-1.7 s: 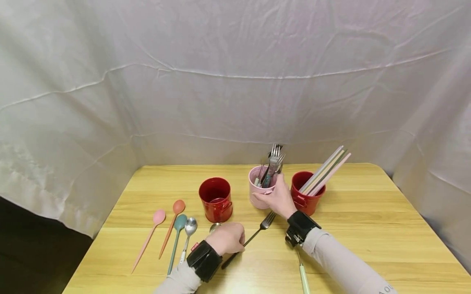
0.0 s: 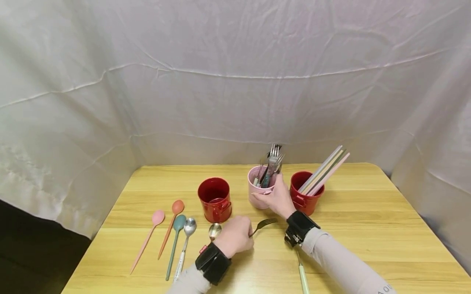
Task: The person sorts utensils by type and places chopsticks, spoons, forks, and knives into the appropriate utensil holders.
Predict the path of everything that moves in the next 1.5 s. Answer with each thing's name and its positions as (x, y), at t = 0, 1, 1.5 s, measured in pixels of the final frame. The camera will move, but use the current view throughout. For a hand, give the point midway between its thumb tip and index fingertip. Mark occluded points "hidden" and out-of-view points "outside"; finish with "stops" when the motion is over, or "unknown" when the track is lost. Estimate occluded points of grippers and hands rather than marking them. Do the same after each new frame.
black fork: (250, 236) (242, 216) (245, 196)
left hand: (250, 239) (247, 216) (250, 193)

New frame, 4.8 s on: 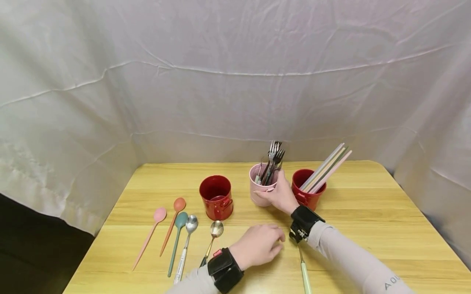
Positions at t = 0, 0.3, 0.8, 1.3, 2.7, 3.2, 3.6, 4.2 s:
fork with light green handle: (303, 265) (303, 265) (303, 265) (301, 265) (266, 254) (267, 250) (259, 250) (248, 223)

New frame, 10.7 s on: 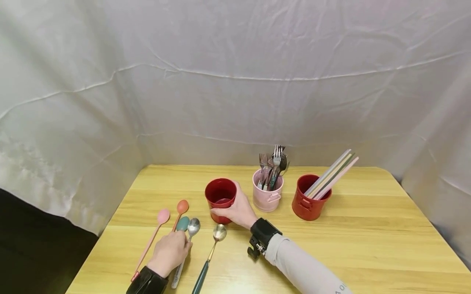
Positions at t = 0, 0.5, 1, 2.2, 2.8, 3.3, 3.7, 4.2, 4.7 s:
steel spoon with white handle: (185, 252) (182, 251) (174, 245) (193, 178) (214, 174) (222, 180) (229, 193) stops
left hand: (190, 246) (187, 246) (183, 238) (196, 178) (216, 175) (226, 182) (224, 187) (207, 190) (182, 207)

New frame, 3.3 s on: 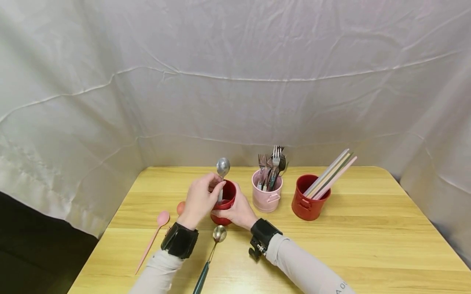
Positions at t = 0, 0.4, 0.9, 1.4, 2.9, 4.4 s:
steel spoon with white handle: (222, 180) (229, 194) stops
teal spoon: (178, 232) (178, 232) (178, 232) (178, 232) (181, 250) (179, 235)
left hand: (225, 183) (224, 188) (207, 191) (182, 208) (186, 245) (181, 229)

